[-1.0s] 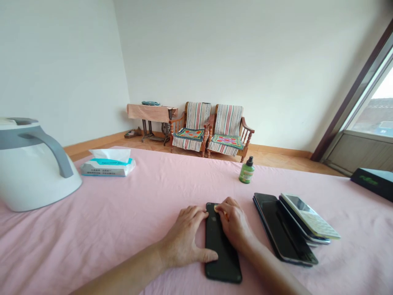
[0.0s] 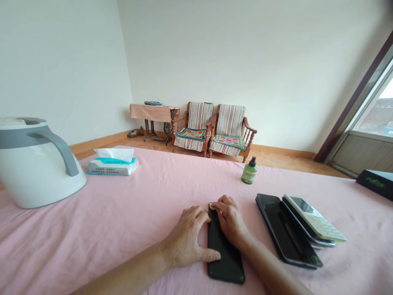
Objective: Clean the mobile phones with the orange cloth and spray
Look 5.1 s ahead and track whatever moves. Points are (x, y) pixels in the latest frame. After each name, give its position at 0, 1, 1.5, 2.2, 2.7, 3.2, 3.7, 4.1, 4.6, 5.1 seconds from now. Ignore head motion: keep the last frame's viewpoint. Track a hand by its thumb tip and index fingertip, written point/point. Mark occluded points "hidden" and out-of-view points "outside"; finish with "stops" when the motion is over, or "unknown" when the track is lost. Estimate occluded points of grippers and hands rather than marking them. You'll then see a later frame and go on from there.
small orange cloth: (212, 206) (222, 207) (221, 206) (222, 206) (224, 211) (215, 208) (218, 208) (212, 207) (219, 206) (225, 207)
left hand: (219, 265)/(213, 226) (218, 259)/(215, 228) (220, 259)/(214, 229) (220, 258)/(214, 229) (222, 264)/(214, 231) (222, 268)/(214, 232) (223, 267)/(214, 233) (223, 267)/(213, 233) (223, 267)/(213, 233) (224, 272)/(214, 232)
right hand: (218, 208)/(209, 208) (226, 210)/(217, 211) (229, 210)/(219, 210) (229, 211)/(219, 211) (232, 214)/(223, 212) (225, 211)/(215, 212) (223, 210)/(213, 212) (221, 210)/(212, 214) (223, 209)/(214, 214) (232, 209)/(223, 209)

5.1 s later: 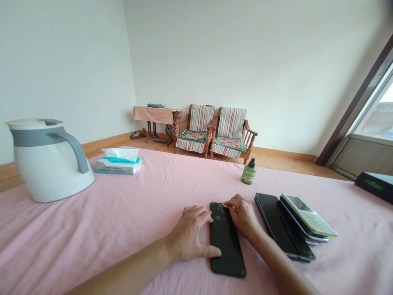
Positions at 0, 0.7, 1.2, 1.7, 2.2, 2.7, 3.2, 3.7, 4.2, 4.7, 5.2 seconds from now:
small orange cloth: (225, 205) (231, 218) (222, 216) (219, 206) (216, 211) (216, 225) (214, 215) (226, 208) (215, 209) (213, 220) (211, 237)
left hand: (224, 262)/(214, 227) (225, 262)/(215, 227) (224, 260)/(215, 227) (221, 258)/(215, 215) (220, 256)/(216, 213) (221, 259)/(216, 215) (220, 259)/(216, 216) (222, 260)/(216, 213) (222, 259)/(217, 213) (220, 263)/(215, 214) (217, 272)/(215, 210)
right hand: (231, 207)/(223, 207) (236, 219)/(231, 228) (228, 215)/(223, 223) (228, 214)/(218, 218) (227, 219)/(216, 224) (224, 224)/(216, 229) (224, 223)/(213, 224) (232, 210)/(222, 210) (223, 214)/(210, 213) (224, 224)/(208, 222) (226, 243)/(206, 242)

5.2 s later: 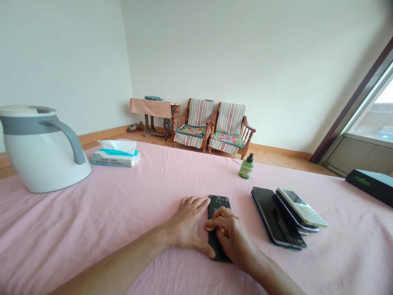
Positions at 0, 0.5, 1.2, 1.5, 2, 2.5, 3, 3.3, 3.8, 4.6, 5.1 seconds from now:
small orange cloth: (209, 227) (212, 248) (218, 225) (218, 211) (217, 212) (220, 209) (222, 213) (228, 203) (223, 210) (224, 199) (217, 207)
left hand: (214, 259)/(213, 202) (213, 268)/(214, 203) (217, 265)/(214, 204) stops
right hand: (222, 232)/(204, 231) (227, 256)/(206, 256) (229, 232)/(214, 228) (225, 217)/(217, 222) (224, 216)/(214, 215) (226, 214)/(217, 215) (229, 216)/(218, 215) (230, 205)/(225, 203) (226, 213)/(220, 217) (228, 198)/(223, 200) (221, 208)/(215, 212)

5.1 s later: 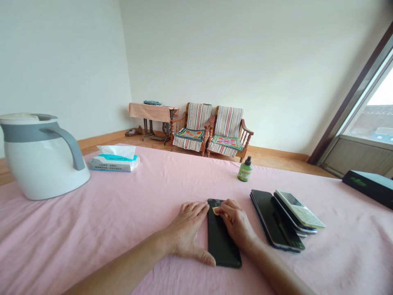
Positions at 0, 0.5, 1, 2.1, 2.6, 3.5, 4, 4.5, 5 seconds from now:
small orange cloth: (216, 211) (216, 240) (225, 202) (232, 255) (217, 203) (223, 259) (215, 255) (215, 256) (220, 255)
right hand: (221, 212)/(215, 216) (223, 241)/(215, 248) (228, 201)/(223, 203) (236, 253)/(230, 263) (221, 203)/(215, 205) (232, 263)/(223, 269) (226, 261)/(214, 265) (227, 265)/(214, 271) (232, 262)/(221, 268)

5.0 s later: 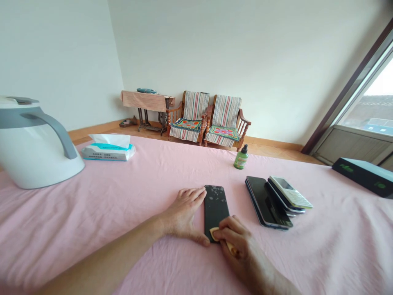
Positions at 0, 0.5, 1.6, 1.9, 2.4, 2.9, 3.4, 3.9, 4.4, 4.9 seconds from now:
small orange cloth: (215, 234) (214, 237) (219, 225) (211, 206) (212, 219) (216, 196) (214, 197) (212, 212) (213, 203) (214, 196)
right hand: (226, 240)/(216, 245) (229, 243)/(219, 249) (227, 231)/(218, 237) (219, 215)/(207, 215) (221, 222)/(211, 222) (223, 205)/(214, 204) (221, 203)/(211, 201) (220, 210)/(211, 213) (222, 208)/(211, 207) (222, 203)/(210, 199)

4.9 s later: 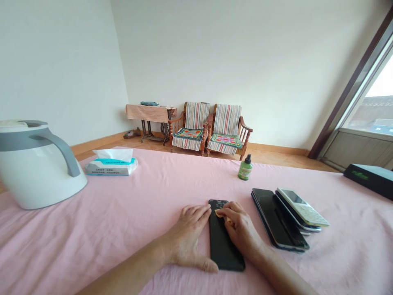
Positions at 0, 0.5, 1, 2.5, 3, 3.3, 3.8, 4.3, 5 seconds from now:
small orange cloth: (219, 213) (219, 223) (217, 223) (217, 216) (218, 200) (213, 193) (213, 198) (212, 191) (223, 191)
left hand: (219, 277)/(215, 210) (219, 278)/(215, 210) (219, 279)/(215, 210) (217, 266)/(214, 210) (218, 251)/(219, 211) (218, 245)/(217, 206) stops
right hand: (228, 220)/(215, 216) (228, 227)/(218, 230) (225, 224)/(215, 226) (225, 218)/(214, 217) (224, 204)/(215, 203) (220, 200)/(209, 198) (219, 202)/(209, 200) (219, 197)/(208, 195) (228, 194)/(219, 194)

